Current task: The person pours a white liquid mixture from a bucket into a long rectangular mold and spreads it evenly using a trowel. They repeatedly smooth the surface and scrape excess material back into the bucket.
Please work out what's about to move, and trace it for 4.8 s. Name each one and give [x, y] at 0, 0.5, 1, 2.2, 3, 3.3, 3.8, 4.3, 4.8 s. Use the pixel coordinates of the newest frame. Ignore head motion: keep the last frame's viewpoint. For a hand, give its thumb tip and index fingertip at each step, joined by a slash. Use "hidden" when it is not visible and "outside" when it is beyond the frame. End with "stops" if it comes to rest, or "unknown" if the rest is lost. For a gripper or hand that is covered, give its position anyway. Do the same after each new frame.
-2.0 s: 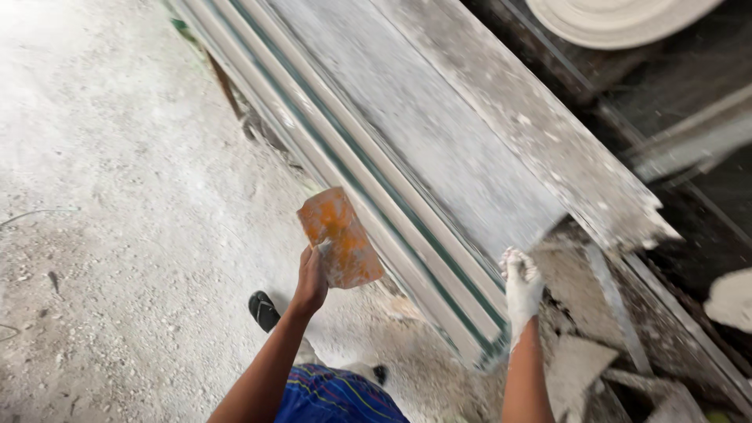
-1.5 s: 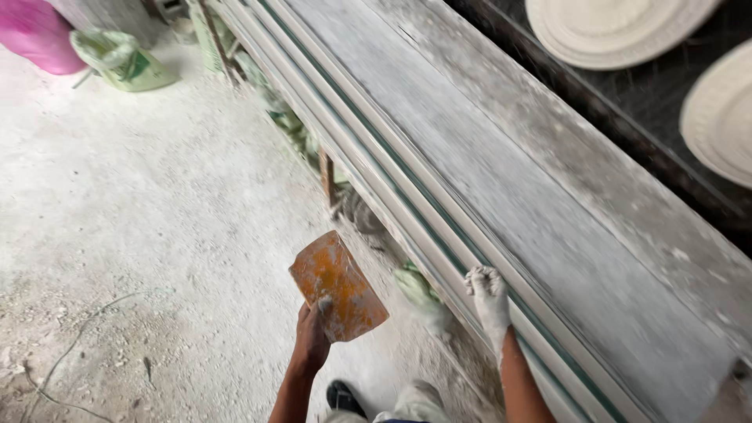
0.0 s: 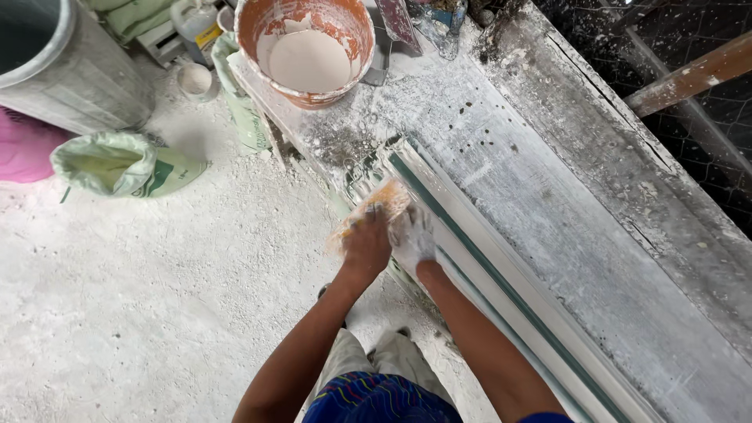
orange rectangular scraper: [371, 214] [383, 191] [395, 212] [379, 188] [368, 184] [383, 184] [386, 188] [399, 179] [406, 191]
left hand: [380, 236]/[374, 208] [391, 211]/[386, 184] [402, 239]/[392, 215] [383, 217]/[370, 193] [368, 218]/[360, 194] [381, 220]/[377, 197] [383, 218]/[380, 194] [388, 216]/[391, 195] [395, 224]/[400, 201]
right hand: [395, 234]/[402, 214] [375, 218]/[381, 198] [388, 242]/[392, 224] [408, 186]/[412, 176] [410, 200]/[413, 198] [410, 212]/[408, 207] [400, 224]/[396, 208] [446, 255]/[454, 244] [447, 254]/[456, 247]

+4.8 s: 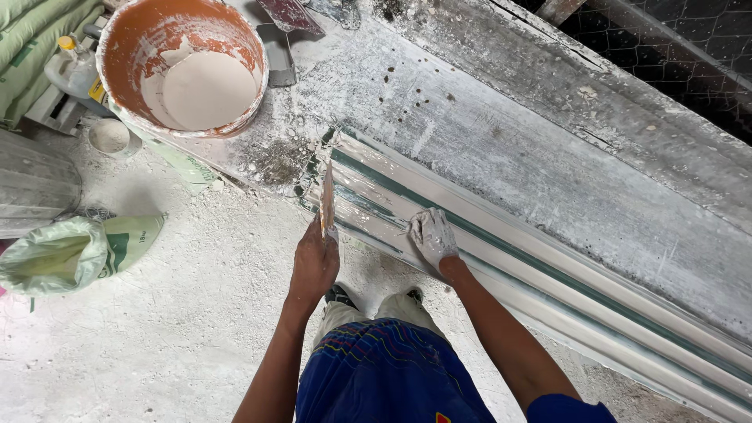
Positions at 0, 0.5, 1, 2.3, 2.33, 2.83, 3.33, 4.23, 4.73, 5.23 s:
orange rectangular scraper: [327, 200] [327, 207] [331, 213] [392, 231] [400, 236] [534, 296] [658, 358] outside outside outside
left hand: [330, 237]/[327, 212] [330, 245]/[324, 218] [334, 249]/[329, 225] [405, 254]/[384, 225] [413, 259]/[393, 230] [546, 319]/[527, 291] [678, 373]/[654, 345] outside outside outside
right hand: [413, 231]/[420, 220] [411, 246]/[414, 234] [437, 278]/[430, 256] [386, 258]/[384, 238] [392, 263]/[390, 242] [492, 312]/[493, 287] [594, 348]/[591, 323] outside outside outside

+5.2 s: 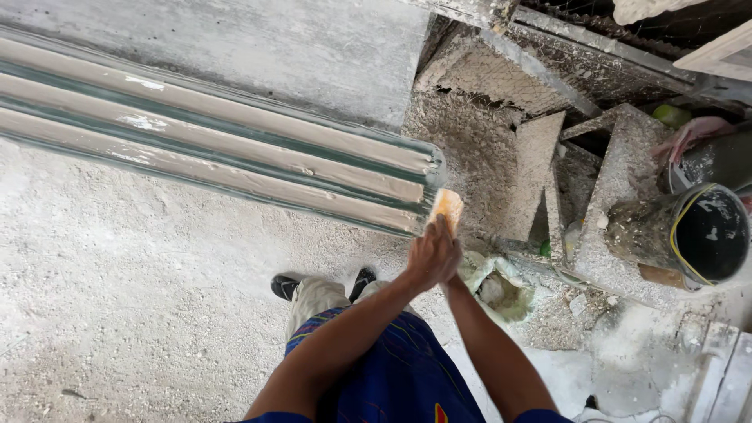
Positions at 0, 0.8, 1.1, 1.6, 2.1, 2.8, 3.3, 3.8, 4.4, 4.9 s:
orange rectangular scraper: [443, 219] [501, 225] [492, 199] [340, 141] [99, 213] outside outside outside hidden outside
left hand: [454, 238]/[436, 220] [474, 234]/[482, 223] [463, 211]/[475, 206] [324, 169]/[329, 156] [176, 221]/[194, 208] outside outside outside unknown
right hand: [423, 238]/[437, 222] [508, 196]/[505, 202] [490, 208]/[512, 218] [553, 181]/[542, 188] [333, 151]/[304, 153] outside outside outside outside outside

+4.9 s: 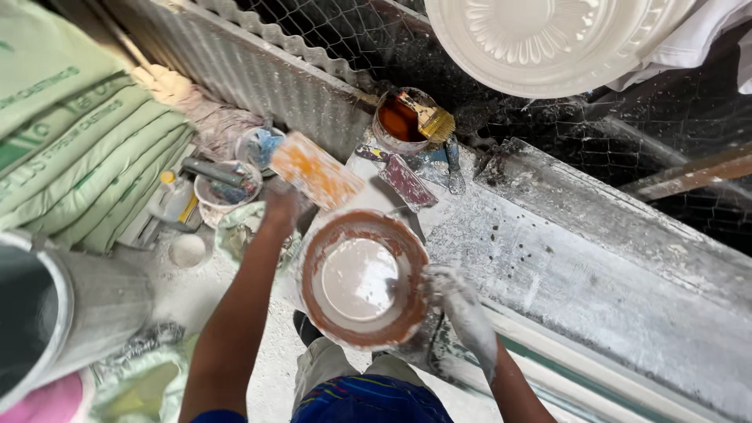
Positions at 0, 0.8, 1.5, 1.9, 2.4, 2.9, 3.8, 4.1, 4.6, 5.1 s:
orange rectangular scraper: [315, 172] [372, 165] [382, 178] stops
orange plaster bucket: [362, 280] [362, 280] [380, 270] [386, 267] [382, 274] [365, 291] [379, 285] [374, 287] [372, 284] [370, 277]
left hand: [298, 189]/[291, 169] [356, 168]/[346, 174] [329, 237]/[324, 224] [343, 213]/[340, 195] [327, 239]/[314, 225] [321, 228]/[320, 218] [335, 222]/[336, 211] [330, 220]/[331, 214] stops
right hand: [440, 280]/[423, 273] [340, 256]/[369, 242] [362, 266]/[367, 266] [367, 280]/[372, 280] [346, 284]/[352, 282] [330, 264]/[337, 261] [365, 288]/[375, 266] [343, 308]/[359, 276] [342, 302]/[353, 277] [342, 301]/[351, 283]

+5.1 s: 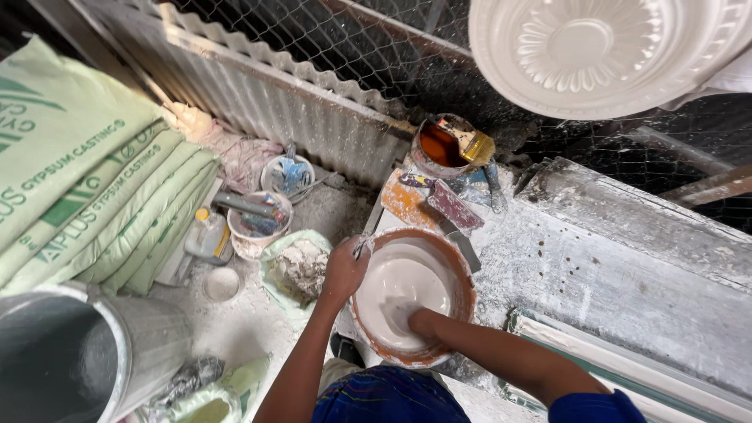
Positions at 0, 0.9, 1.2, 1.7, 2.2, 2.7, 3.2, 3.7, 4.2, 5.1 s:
orange plaster bucket: [411, 296] [419, 303] [420, 293] [427, 310] [404, 299] [381, 274] [379, 268] [365, 262] [430, 257] [536, 318]
left hand: [366, 250]/[365, 243] [377, 251]/[376, 239] [376, 243]/[377, 230] [379, 259]/[378, 247] [364, 248]/[366, 235] [335, 225]/[337, 212] [321, 238]/[322, 227] [310, 244]/[286, 244] [385, 258]/[371, 260] [519, 342]/[513, 345]
right hand: [386, 323]/[391, 304] [385, 290]/[391, 286] [392, 314]/[397, 308] [388, 333]/[394, 327] [399, 276]/[406, 273] [357, 284]/[362, 285] [373, 247]/[378, 251] [424, 246]/[432, 245] [481, 254]/[483, 255] [564, 296]/[556, 288]

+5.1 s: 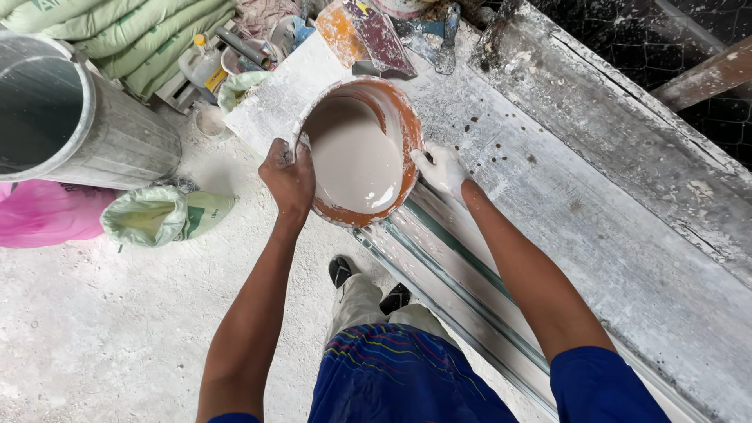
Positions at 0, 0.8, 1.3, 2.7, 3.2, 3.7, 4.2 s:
orange plaster bucket: [357, 152] [362, 158] [359, 161] [442, 241] [573, 327] outside outside
left hand: [301, 144]/[296, 147] [316, 153]/[309, 162] [314, 159]/[308, 167] [416, 249]/[405, 261] [574, 370]/[563, 383] outside outside
right hand: [414, 154]/[417, 151] [414, 157]/[416, 159] [411, 159]/[415, 162] [488, 230]/[485, 236] [601, 303]/[593, 306] [731, 421]/[717, 417] outside

